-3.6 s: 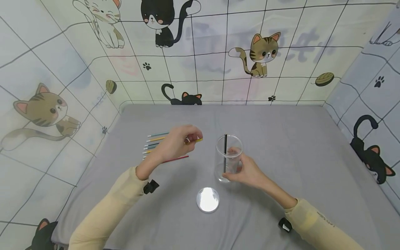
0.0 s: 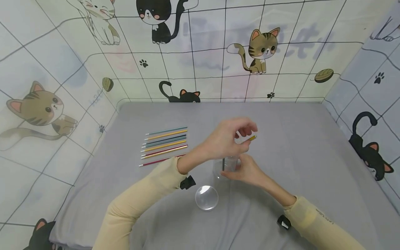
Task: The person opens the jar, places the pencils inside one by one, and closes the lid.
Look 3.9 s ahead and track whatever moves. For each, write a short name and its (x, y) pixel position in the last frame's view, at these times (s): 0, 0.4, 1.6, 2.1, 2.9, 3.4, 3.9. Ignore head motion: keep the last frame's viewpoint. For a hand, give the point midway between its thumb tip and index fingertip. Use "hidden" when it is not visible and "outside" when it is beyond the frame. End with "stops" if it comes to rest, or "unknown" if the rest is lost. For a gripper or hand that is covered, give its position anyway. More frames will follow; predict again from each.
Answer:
yellow pencil: (248, 141) (229, 152) stops
left hand: (254, 137) (250, 128) (194, 144) (192, 147) (188, 149) (187, 151) (186, 152)

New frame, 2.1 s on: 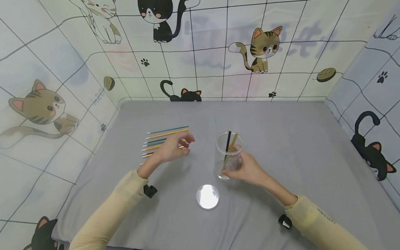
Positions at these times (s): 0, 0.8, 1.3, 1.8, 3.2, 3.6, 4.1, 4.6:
red pencil: (185, 154) (185, 154) (185, 154) (185, 154) (165, 160) (165, 158) (190, 137) (220, 122)
left hand: (193, 146) (189, 149) (188, 150) (187, 151) (186, 155) (186, 153) (195, 137) (224, 122)

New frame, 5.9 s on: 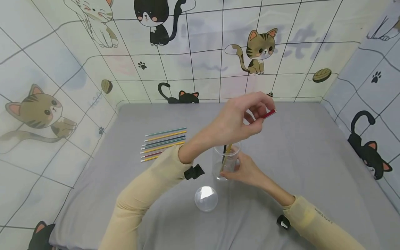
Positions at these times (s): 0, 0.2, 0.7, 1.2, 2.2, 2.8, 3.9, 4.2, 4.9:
red pencil: (260, 118) (257, 121) (252, 128) (249, 130) (227, 158) stops
left hand: (270, 115) (264, 119) (259, 126) (254, 130) (240, 129) (212, 126) (191, 141) (190, 144) (186, 145)

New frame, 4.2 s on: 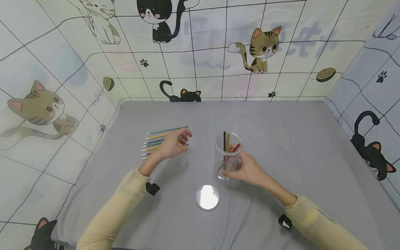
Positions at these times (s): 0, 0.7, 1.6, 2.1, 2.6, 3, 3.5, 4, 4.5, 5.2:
yellow pencil: (147, 158) (147, 158) (147, 158) (147, 158) (147, 158) (166, 153) (166, 154) (166, 152) (178, 143) (195, 127)
left hand: (192, 142) (188, 144) (188, 145) (187, 146) (187, 147) (188, 148) (189, 150) (188, 147) (189, 141) (201, 126)

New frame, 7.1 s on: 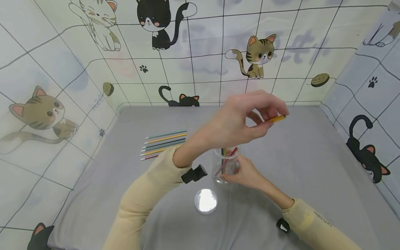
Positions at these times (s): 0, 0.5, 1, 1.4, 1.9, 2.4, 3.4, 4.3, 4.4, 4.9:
yellow pencil: (271, 121) (258, 131) (249, 139) (224, 161) stops
left hand: (280, 118) (266, 128) (256, 137) (254, 136) (224, 129) (209, 136) (187, 145) (181, 146) stops

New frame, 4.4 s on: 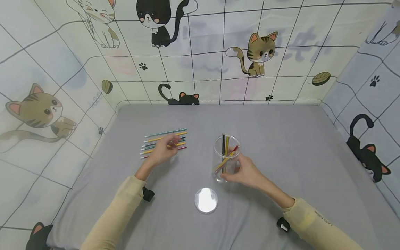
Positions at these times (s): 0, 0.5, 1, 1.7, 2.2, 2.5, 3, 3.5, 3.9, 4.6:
red pencil: (163, 153) (163, 153) (163, 153) (163, 154) (162, 155) (163, 156) (176, 147) (191, 139) (209, 137) (224, 132)
left hand: (181, 145) (182, 146) (182, 147) (182, 152) (182, 152) (183, 150) (183, 144) (190, 136) (200, 130) (222, 129)

